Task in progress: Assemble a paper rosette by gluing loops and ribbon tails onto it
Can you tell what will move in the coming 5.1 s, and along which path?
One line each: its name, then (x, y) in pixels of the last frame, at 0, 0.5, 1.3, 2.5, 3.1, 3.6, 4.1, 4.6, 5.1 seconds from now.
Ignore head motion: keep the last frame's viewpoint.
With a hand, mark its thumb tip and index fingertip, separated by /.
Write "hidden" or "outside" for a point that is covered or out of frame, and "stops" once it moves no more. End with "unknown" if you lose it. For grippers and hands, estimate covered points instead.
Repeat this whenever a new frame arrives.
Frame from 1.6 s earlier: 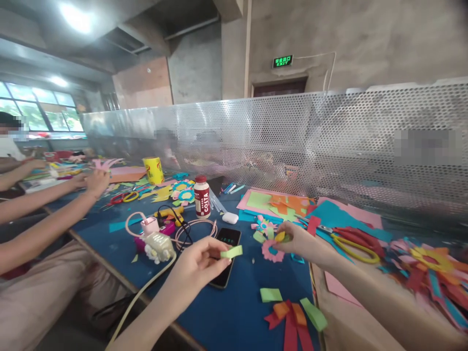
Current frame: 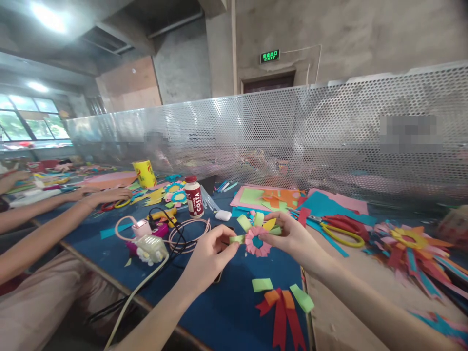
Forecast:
pink paper rosette with blue center and green and yellow petals: (257, 242) (257, 242) (257, 244) (256, 247) (253, 246) (256, 267) (254, 262) (256, 245) (260, 229)
light green paper loop: (237, 239) (236, 239) (236, 240) (234, 240) (230, 242) (227, 278) (225, 271) (231, 238) (239, 226)
left hand: (241, 242)/(238, 244) (241, 241)/(236, 243) (241, 238)/(235, 236) (250, 243)/(236, 224) (246, 244)/(234, 222) (237, 274)/(251, 269) (241, 267)/(249, 265) (252, 243)/(251, 237) (257, 226)/(253, 226)
right hand: (260, 232)/(264, 222) (258, 233)/(264, 223) (259, 236)/(263, 224) (259, 237)/(263, 227) (262, 242)/(264, 228) (288, 309)/(260, 299) (281, 282)/(256, 276) (261, 237)/(267, 216) (275, 223)/(280, 212)

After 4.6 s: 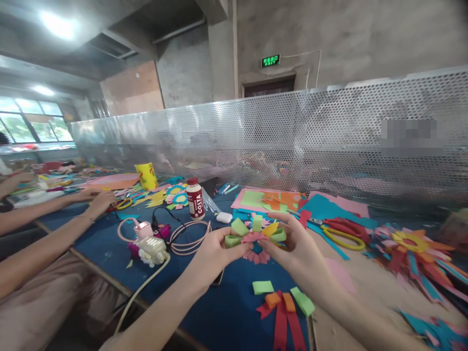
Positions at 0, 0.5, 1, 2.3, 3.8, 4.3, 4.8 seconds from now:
pink paper rosette with blue center and green and yellow petals: (257, 247) (261, 231) (262, 234) (272, 246) (266, 260) stops
light green paper loop: (233, 240) (241, 228) (244, 232) (251, 243) (250, 261) stops
light green paper loop: (302, 301) (302, 301) (301, 293) (297, 260) (293, 276) stops
left hand: (252, 245)/(252, 239) (258, 228)/(254, 228) (259, 234)/(255, 232) (269, 246)/(263, 245) (210, 196)/(211, 193) unknown
right hand: (261, 239)/(267, 218) (276, 225)/(280, 215) (310, 296)/(307, 295) (305, 268)/(297, 267) (298, 277)/(299, 276) (309, 269)/(304, 267) (325, 267)/(313, 267)

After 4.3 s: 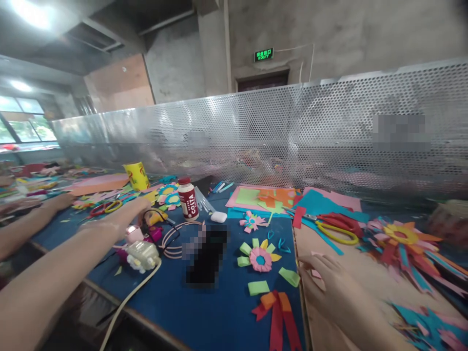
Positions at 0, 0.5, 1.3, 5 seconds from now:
yellow hot glue gun: hidden hidden outside (330, 300)
light green paper loop: (290, 277) (290, 277) (290, 277) (276, 240)
right hand: (304, 267)/(299, 265) (320, 267)/(308, 267) (419, 294)/(400, 267) outside

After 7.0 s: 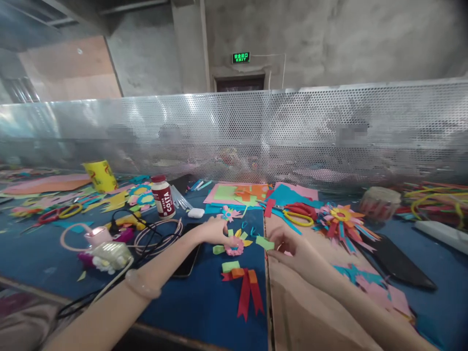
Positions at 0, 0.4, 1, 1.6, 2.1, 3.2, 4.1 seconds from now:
pink paper rosette with blue center and green and yellow petals: (234, 245) (238, 238) (252, 237) (253, 237) (254, 237) (258, 234) (260, 233)
light green paper loop: (219, 250) (222, 241) (235, 240) (235, 240) (236, 240) hidden hidden
light green paper loop: (265, 243) (266, 246) (270, 243) (271, 244) (272, 243) (278, 239) (280, 237)
left hand: (237, 247)/(227, 240) (239, 236)/(232, 232) (248, 233)/(242, 224) (253, 234)/(243, 225) (254, 234)/(243, 224) (257, 231)/(246, 222) (259, 230)/(245, 222)
right hand: (268, 251)/(273, 246) (269, 249)/(275, 254) (272, 245)/(274, 248) (274, 246)/(273, 245) (274, 246)/(277, 249) (275, 242)/(275, 231) (278, 240)/(275, 232)

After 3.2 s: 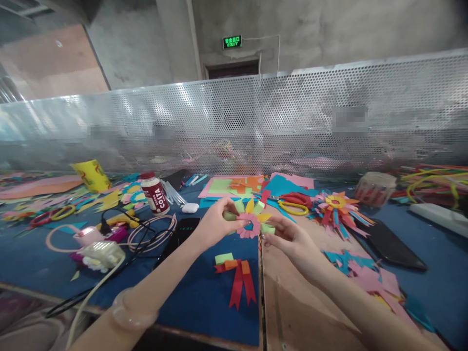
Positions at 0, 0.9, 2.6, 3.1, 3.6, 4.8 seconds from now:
pink paper rosette with blue center and green and yellow petals: (249, 226) (251, 225) hidden (278, 299) hidden (275, 254)
light green paper loop: hidden hidden hidden (243, 283) hidden (243, 257)

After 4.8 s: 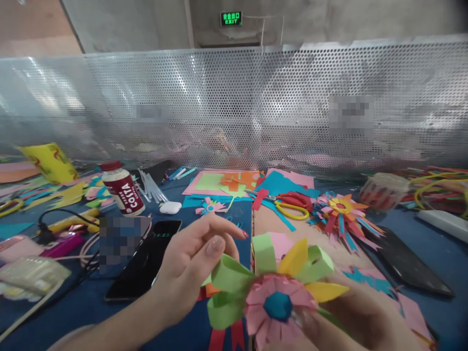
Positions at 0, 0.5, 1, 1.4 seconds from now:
pink paper rosette with blue center and green and yellow petals: (278, 306) (267, 246) (258, 233) (268, 232)
light green paper loop: (227, 308) (241, 248) (232, 230) (243, 225)
light green paper loop: hidden (291, 264) (275, 257) (285, 257)
light green paper loop: hidden (208, 280) (216, 254) (240, 241)
left hand: (222, 235)/(238, 242) (209, 292)/(205, 273) (214, 268)/(212, 255) (242, 247)/(231, 245)
right hand: (288, 310)/(273, 276) (279, 246)/(276, 255) (270, 239)/(265, 246) (278, 239)/(273, 237)

